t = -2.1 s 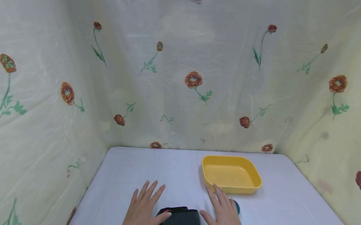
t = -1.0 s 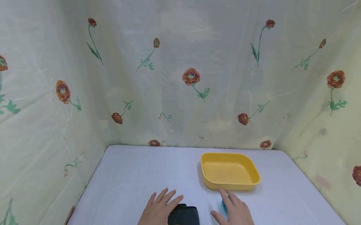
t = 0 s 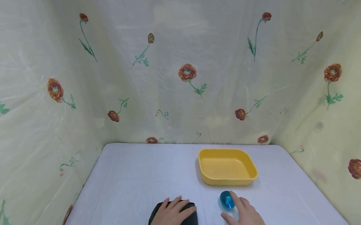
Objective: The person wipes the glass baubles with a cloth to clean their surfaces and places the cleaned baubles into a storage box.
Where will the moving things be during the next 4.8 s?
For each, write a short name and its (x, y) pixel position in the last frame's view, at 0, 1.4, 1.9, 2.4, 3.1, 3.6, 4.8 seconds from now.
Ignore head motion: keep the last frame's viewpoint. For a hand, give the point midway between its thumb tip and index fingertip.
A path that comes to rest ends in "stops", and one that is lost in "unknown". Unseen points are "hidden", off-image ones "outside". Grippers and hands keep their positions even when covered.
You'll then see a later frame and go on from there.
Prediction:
dark gray cloth: (176, 214) (176, 214) (172, 209) (168, 203) (169, 203) (171, 198) (174, 197)
blue glass bauble: hidden (239, 223) (237, 222) (235, 221) (219, 211) (199, 195) (186, 189)

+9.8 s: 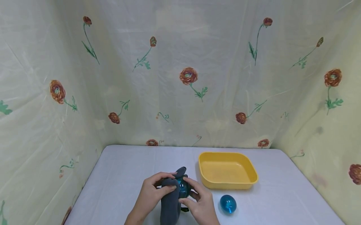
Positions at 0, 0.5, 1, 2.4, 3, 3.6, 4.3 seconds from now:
left hand: (183, 175) (182, 176) (183, 178) (186, 184) (187, 182) (185, 180) (183, 176)

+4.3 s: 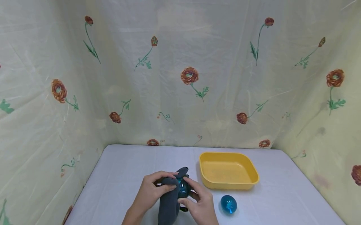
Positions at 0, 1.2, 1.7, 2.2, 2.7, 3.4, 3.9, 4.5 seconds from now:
left hand: (183, 175) (185, 179) (185, 181) (187, 183) (187, 184) (186, 180) (184, 177) (182, 176)
right hand: (186, 181) (188, 180) (190, 178) (193, 177) (193, 177) (191, 178) (189, 178) (188, 180)

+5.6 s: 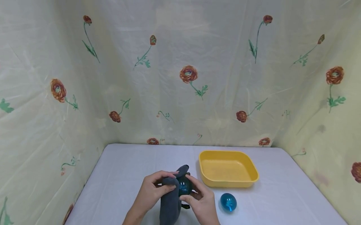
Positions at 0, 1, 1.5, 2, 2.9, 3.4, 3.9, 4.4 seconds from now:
left hand: (183, 175) (186, 180) (188, 182) (186, 179) (184, 175) stops

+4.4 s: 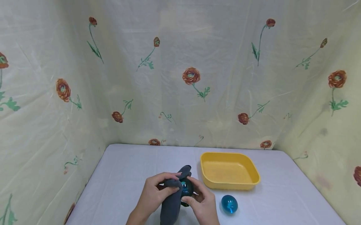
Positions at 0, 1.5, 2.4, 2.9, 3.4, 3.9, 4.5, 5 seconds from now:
left hand: (186, 177) (192, 183) (189, 179) (188, 178) (187, 176) (189, 177) (189, 179) (191, 181)

